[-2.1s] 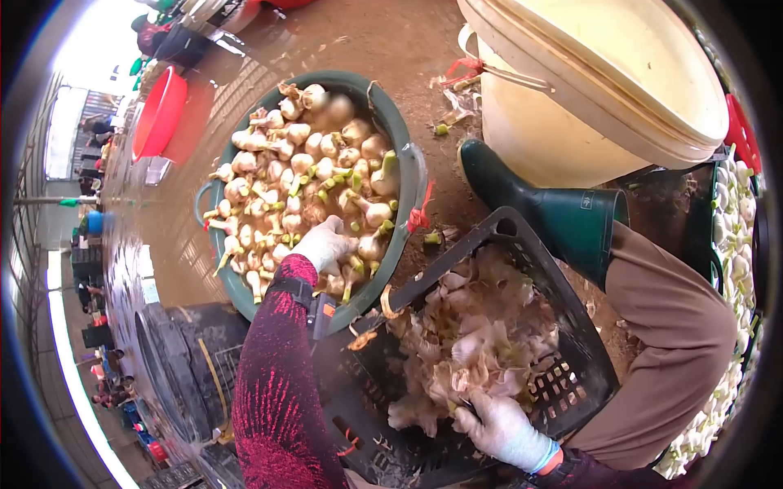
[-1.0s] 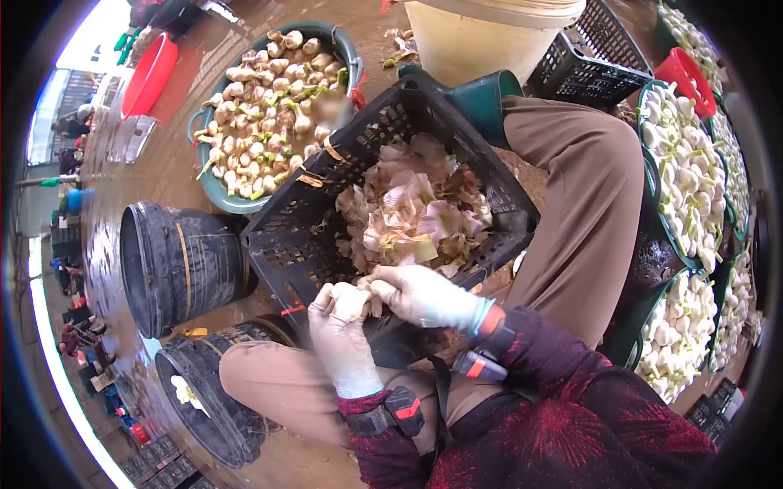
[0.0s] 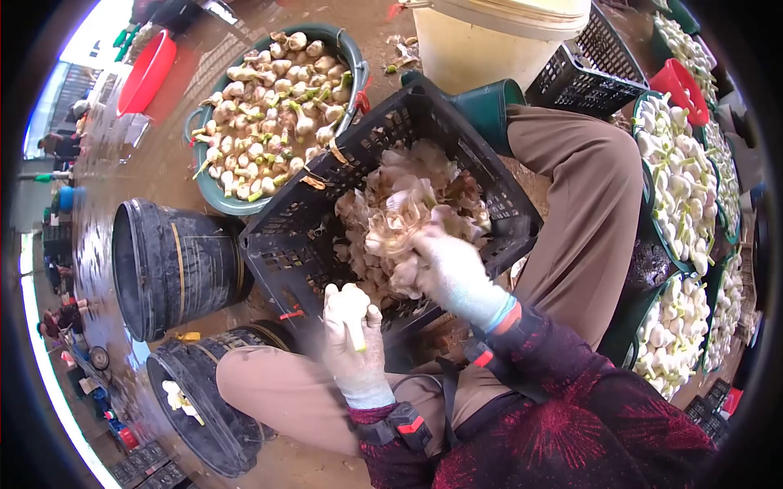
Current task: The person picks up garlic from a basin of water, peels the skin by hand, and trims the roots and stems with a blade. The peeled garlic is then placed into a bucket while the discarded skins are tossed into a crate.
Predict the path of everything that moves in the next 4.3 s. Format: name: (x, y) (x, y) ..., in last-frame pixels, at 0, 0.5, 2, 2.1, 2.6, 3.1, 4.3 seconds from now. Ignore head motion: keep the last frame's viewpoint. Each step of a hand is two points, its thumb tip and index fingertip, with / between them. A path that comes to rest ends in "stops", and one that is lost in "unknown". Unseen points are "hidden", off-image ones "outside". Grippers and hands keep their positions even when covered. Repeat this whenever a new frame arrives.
garlic bulb with green stem: (350, 306) (367, 291) (373, 297) (375, 297) (365, 301) (360, 315) (377, 307)
small dark peeling knife: (395, 270) (391, 270) (404, 255) (414, 243) (398, 284) (385, 310) hidden
left hand: (327, 321)/(330, 287) (355, 301)/(362, 280) (345, 303)/(356, 283) (343, 303)/(359, 281) (348, 303)/(361, 283) (311, 312)/(356, 297) (321, 303)/(362, 292)
right hand: (401, 269)/(411, 250) (382, 280)/(393, 270) (400, 264)/(408, 257) (412, 250)/(418, 242) (378, 304)/(378, 276) (365, 334)/(360, 294) (368, 290)/(373, 293)

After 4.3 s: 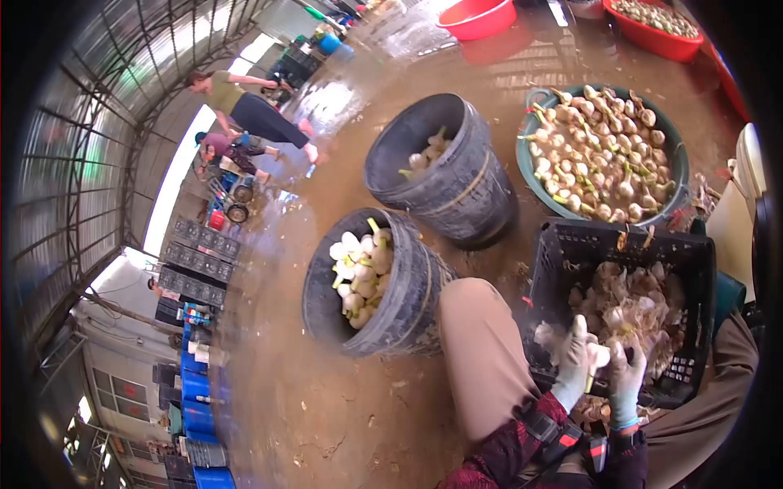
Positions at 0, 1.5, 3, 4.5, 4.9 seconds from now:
garlic bulb with green stem: (596, 356) (604, 353) (592, 335) hidden hidden
garlic bulb with green stem: hidden hidden hidden (631, 176) (610, 307)
small dark peeling knife: hidden (634, 346) (616, 361) hidden hidden
left hand: (573, 319)/(593, 338) (603, 337)/(599, 323) (586, 326)/(591, 314) (636, 170)/(631, 165) (599, 291)/(613, 296)
right hand: (613, 341)/(608, 345) (625, 346)/(620, 346) (604, 360)/(601, 370) (635, 337)/(638, 330) (623, 337)/(628, 314)

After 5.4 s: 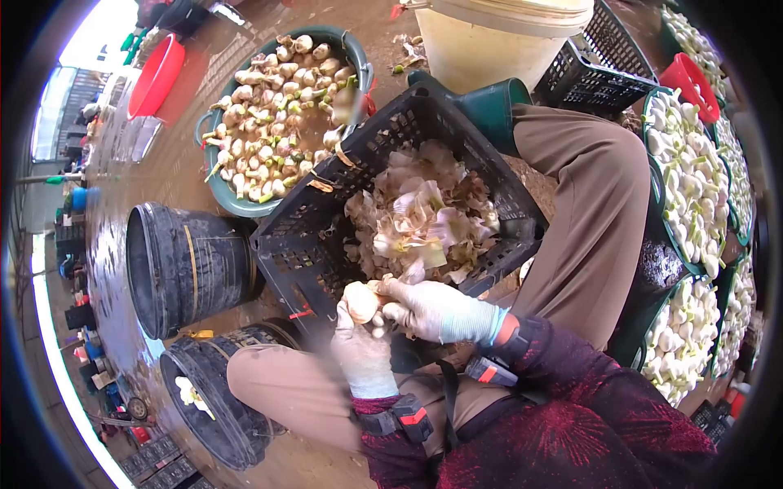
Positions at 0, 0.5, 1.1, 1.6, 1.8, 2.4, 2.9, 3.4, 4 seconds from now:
garlic bulb with green stem: (361, 301) (365, 302) (374, 296) (389, 283) (386, 287) (361, 294) (378, 276) (358, 281) (365, 281)
small dark peeling knife: hidden hidden (403, 282) (412, 255) (402, 260) (394, 279) (398, 269) (403, 253) (395, 270)
left hand: (333, 306)/(358, 290) (340, 305)/(358, 291) (342, 299)/(367, 284) (375, 290)/(373, 273) (372, 295)/(373, 279) (355, 307)/(342, 284) (373, 291)/(367, 279) (347, 305)/(355, 289) (358, 299)/(369, 291)
right hand: (386, 308)/(377, 295) (397, 300)/(405, 286) (393, 294)/(396, 277) (392, 266)/(396, 269) (388, 266)/(399, 268) (383, 293)/(393, 282) (398, 275)/(403, 266) (384, 267)/(382, 250) (385, 273)/(395, 267)

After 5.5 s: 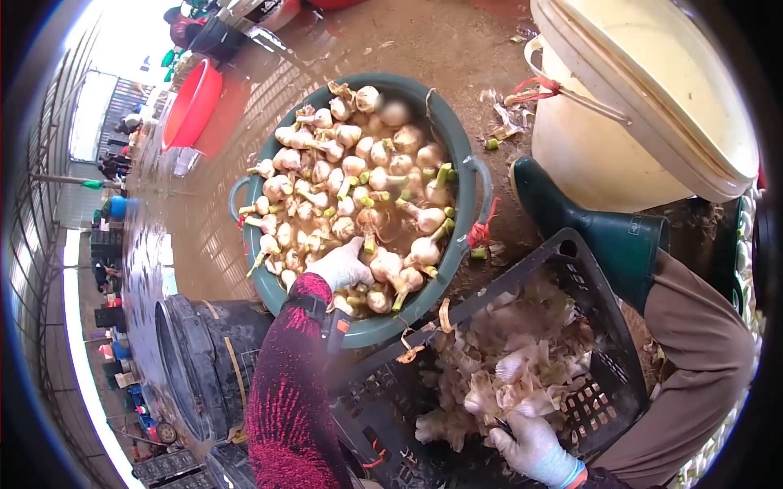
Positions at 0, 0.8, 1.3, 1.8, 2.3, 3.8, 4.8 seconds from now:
garlic bulb with pale stem: hidden (447, 470) outside (463, 484) (456, 479) (464, 483) (467, 483)
small dark peeling knife: (504, 427) hidden hidden (482, 481) hidden (492, 469) (499, 467)
left hand: (365, 284)/(359, 243) (420, 483)/(443, 456) outside/(441, 485) (436, 487)/(464, 478) (431, 484)/(457, 469) (455, 485)/(457, 464) (471, 488)/(464, 463)
right hand: (499, 432)/(507, 428) outside/(477, 463) outside/(468, 487) (483, 486)/(490, 476) (492, 488)/(479, 466) (485, 482)/(495, 468) (481, 483)/(484, 468)

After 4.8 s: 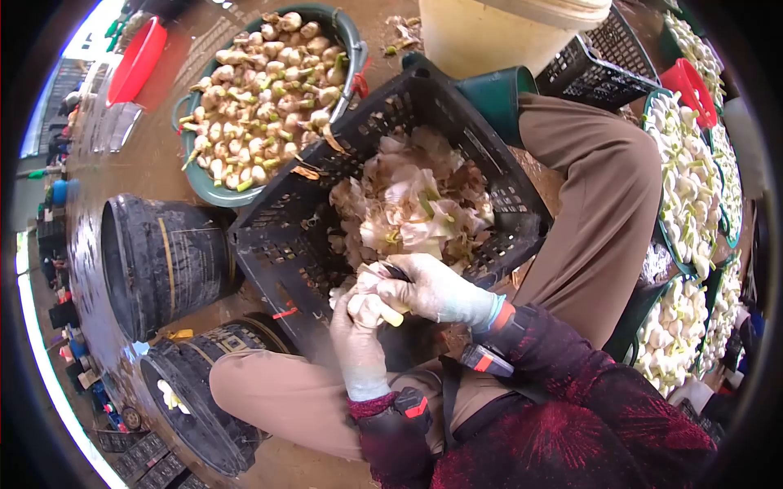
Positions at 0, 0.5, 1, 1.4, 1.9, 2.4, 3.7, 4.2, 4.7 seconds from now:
garlic bulb with pale stem: (368, 303) (363, 313) (360, 290) (361, 281) (325, 283) hidden hidden hidden hidden
small dark peeling knife: (395, 273) (391, 273) (387, 274) (403, 239) (428, 232) hidden hidden hidden hidden
left hand: (371, 302)/(364, 283) (356, 327)/(350, 289) (362, 304)/(352, 277) (356, 297)/(359, 281) (321, 305)/(333, 290) (133, 382)/(126, 352) unknown
right hand: (377, 287)/(382, 281) (411, 233)/(420, 227) (381, 286)/(393, 276) (391, 253)/(382, 243) (405, 241)/(405, 239) (392, 265)/(396, 256) unknown

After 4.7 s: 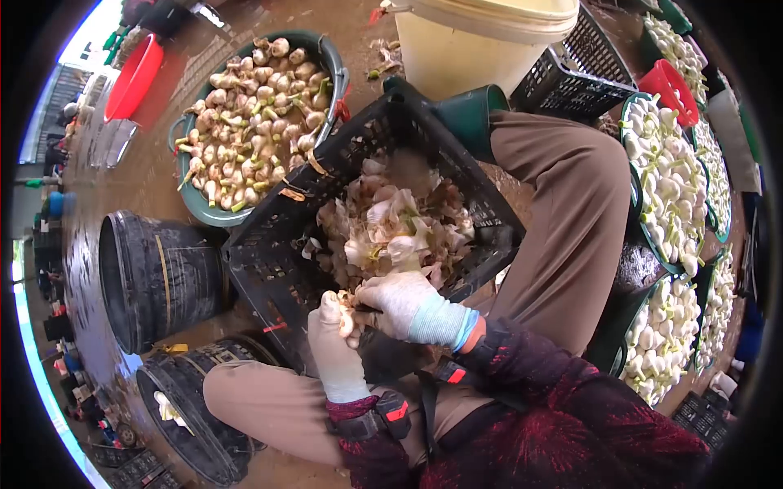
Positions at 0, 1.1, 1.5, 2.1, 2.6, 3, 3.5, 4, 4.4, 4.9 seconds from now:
garlic bulb with green stem: (339, 311) (346, 291) (341, 305) (349, 282) (322, 300) (348, 295) (102, 279) hidden hidden hidden
garlic bulb with short stem: hidden hidden hidden hidden hidden hidden hidden hidden (270, 159) (331, 301)
small dark peeling knife: hidden hidden hidden (379, 260) (439, 216) (374, 267) (391, 258) (380, 243) (374, 234) hidden
left hand: (323, 298)/(342, 307) (348, 307)/(335, 289) (344, 318)/(339, 300) (354, 291)/(355, 280) (326, 325)/(331, 310) (342, 312)/(355, 312) (116, 303)/(122, 266) (260, 156)/(250, 150) (273, 182)/(271, 164) (317, 296)/(338, 286)
right hand: (362, 320)/(366, 300) (354, 302)/(358, 292) (410, 226)/(407, 216) (369, 274)/(384, 267) (415, 225)/(414, 222) (355, 280)/(363, 263) (376, 269)/(379, 258) (360, 245)/(375, 250) (353, 237)/(357, 236) (362, 302)/(353, 286)

